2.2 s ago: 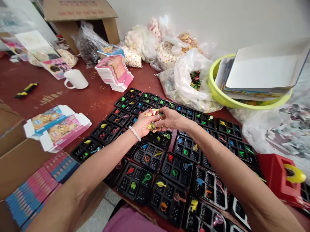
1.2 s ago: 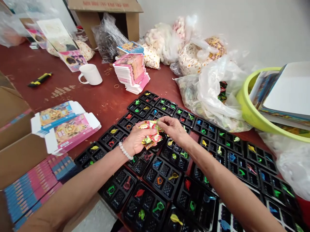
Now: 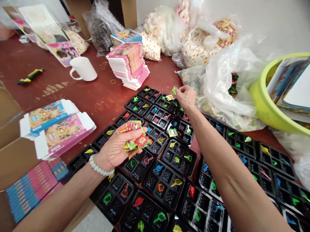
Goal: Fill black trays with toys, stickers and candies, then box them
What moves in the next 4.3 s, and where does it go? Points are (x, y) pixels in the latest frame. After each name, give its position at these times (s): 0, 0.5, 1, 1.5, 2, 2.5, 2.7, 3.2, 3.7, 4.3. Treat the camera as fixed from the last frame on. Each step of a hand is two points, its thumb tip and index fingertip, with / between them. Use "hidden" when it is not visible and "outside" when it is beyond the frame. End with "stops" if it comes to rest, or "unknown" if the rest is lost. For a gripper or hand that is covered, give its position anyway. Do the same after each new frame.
bunch of small candy packets: (135, 137) (124, 145) (122, 152) (126, 153) (139, 160) (144, 174) (145, 178) (149, 183) (149, 199) (146, 193)
green and red candy packet: (172, 133) (172, 133) (172, 132) (176, 128) (185, 119) (193, 112) stops
green candy packet: (174, 91) (165, 109) (162, 113) stops
green candy packet: hidden hidden hidden hidden hidden hidden (172, 138) (180, 132) (185, 128) (185, 128)
left hand: (145, 131)/(142, 126) (133, 140)/(132, 134) (130, 147)/(130, 140) (134, 148)/(134, 140) (150, 154)/(149, 147) (157, 171)/(151, 155) (158, 173)/(152, 158) (163, 179)/(157, 165) (165, 200)/(160, 177) (157, 187)/(153, 171)
right hand: (179, 92)/(176, 92) (168, 109)/(166, 107) (172, 135)/(171, 129) (176, 129)/(178, 131) (193, 107)/(194, 103) (151, 156)/(154, 162) (177, 136)/(179, 141) (181, 126)/(180, 127) (153, 168)/(159, 169) (168, 172)/(171, 173)

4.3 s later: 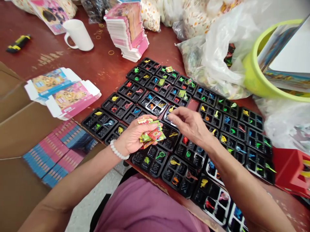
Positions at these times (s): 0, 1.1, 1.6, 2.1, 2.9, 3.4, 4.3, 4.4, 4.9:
bunch of small candy packets: (151, 131) (145, 128) (147, 131) (147, 134) (139, 130) (132, 128) (98, 128) (98, 128) (88, 123)
red candy packet: hidden hidden hidden hidden (149, 135) (140, 129) hidden hidden hidden
left hand: (159, 125)/(156, 119) (155, 121)/(148, 116) (158, 125)/(150, 119) (159, 132)/(151, 122) (150, 127)/(143, 119) (143, 121)/(136, 115) (105, 118)/(104, 116) (106, 118)/(105, 117) (103, 117)/(101, 118)
right hand: (167, 117)/(170, 120) (169, 128)/(168, 126) (151, 128)/(156, 123) (150, 126)/(150, 122) (155, 142)/(154, 139) (136, 131)/(142, 130) (110, 134)/(106, 130) (106, 134)/(100, 134) (90, 142)/(91, 145)

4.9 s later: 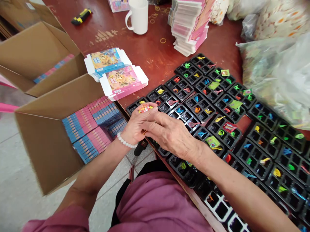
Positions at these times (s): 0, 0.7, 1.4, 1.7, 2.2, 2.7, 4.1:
bunch of small candy packets: (144, 110) (125, 112) (156, 133) (152, 123) (152, 123) (157, 123) (172, 124)
red candy packet: hidden hidden (157, 122) (172, 102) (167, 94) stops
yellow candy packet: hidden hidden hidden hidden (157, 114) (198, 111) (189, 114)
left hand: (162, 109)/(156, 108) (130, 98)/(128, 97) (171, 126)/(165, 125) (164, 116)/(158, 116) (166, 115)/(156, 118) (167, 114)/(164, 112) (185, 122)/(177, 117)
right hand: (148, 131)/(143, 133) (149, 104)/(150, 101) (161, 118)/(164, 123) (175, 98)/(178, 100) (163, 101)/(163, 106) (203, 107)/(202, 106) (200, 106)/(199, 104)

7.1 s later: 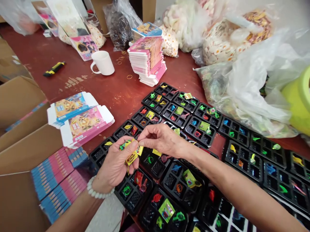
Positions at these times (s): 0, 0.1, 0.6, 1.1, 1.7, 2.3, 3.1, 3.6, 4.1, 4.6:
bunch of small candy packets: (131, 152) (135, 152) (137, 149) (138, 153) (173, 170) (211, 197) outside outside (242, 224) (239, 228)
yellow candy packet: (140, 150) (142, 150) (169, 97) (169, 87) stops
yellow candy packet: hidden hidden hidden hidden (170, 158) (205, 142) (242, 126) stops
yellow candy packet: hidden hidden hidden hidden hidden hidden hidden hidden (261, 169) (263, 161)
left hand: (142, 141)/(136, 143) (144, 141)/(140, 140) (146, 140)/(143, 139) (147, 150)/(143, 142) (193, 170)/(174, 161) (241, 205)/(203, 176) outside/(236, 216) outside/(245, 219) (279, 231)/(242, 203) outside/(236, 210)
right hand: (136, 144)/(138, 144) (138, 141)/(140, 142) (173, 97)/(170, 95) (174, 86)/(171, 85) (181, 166)/(183, 165) (247, 123)/(245, 117) (232, 227)/(232, 212) (255, 219)/(261, 227) (280, 183)/(272, 177) (274, 168)/(270, 166)

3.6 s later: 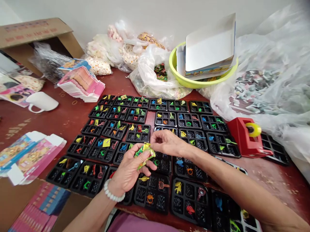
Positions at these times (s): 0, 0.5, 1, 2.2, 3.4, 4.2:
bunch of small candy packets: (144, 155) (140, 151) (141, 154) (138, 164) (137, 178) (124, 183)
yellow candy packet: hidden (158, 120) (166, 115) stops
left hand: (154, 151)/(148, 149) (148, 142)/(147, 142) (146, 149)/(145, 148) (144, 160)/(144, 154) (148, 178)/(143, 169) (131, 181)/(131, 168)
right hand: (152, 146)/(154, 147) (159, 121)/(161, 121) (167, 116)/(166, 116) (168, 128)/(167, 129) (143, 168)/(145, 168) (152, 176)/(151, 175)

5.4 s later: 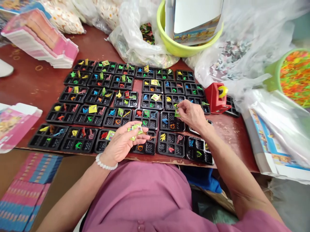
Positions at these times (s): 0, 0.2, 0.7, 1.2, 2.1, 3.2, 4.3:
bunch of small candy packets: (136, 131) (141, 131) (146, 131) (142, 131) (137, 133) (143, 129) hidden
green candy packet: (177, 113) (174, 115) hidden hidden (171, 115) stops
green candy packet: hidden hidden hidden hidden hidden (146, 128) (177, 137)
left hand: (143, 128)/(141, 123) (148, 129)/(145, 125) (155, 130)/(150, 128) (150, 128)/(145, 128) (142, 132)/(141, 130) (151, 128)/(146, 128) (159, 127)/(167, 126)
right hand: (179, 109)/(176, 106) (177, 111)/(175, 109) (163, 119)/(160, 117) (165, 118)/(164, 120) (163, 123)/(164, 125) (153, 122)/(153, 119) (181, 135)/(176, 134)

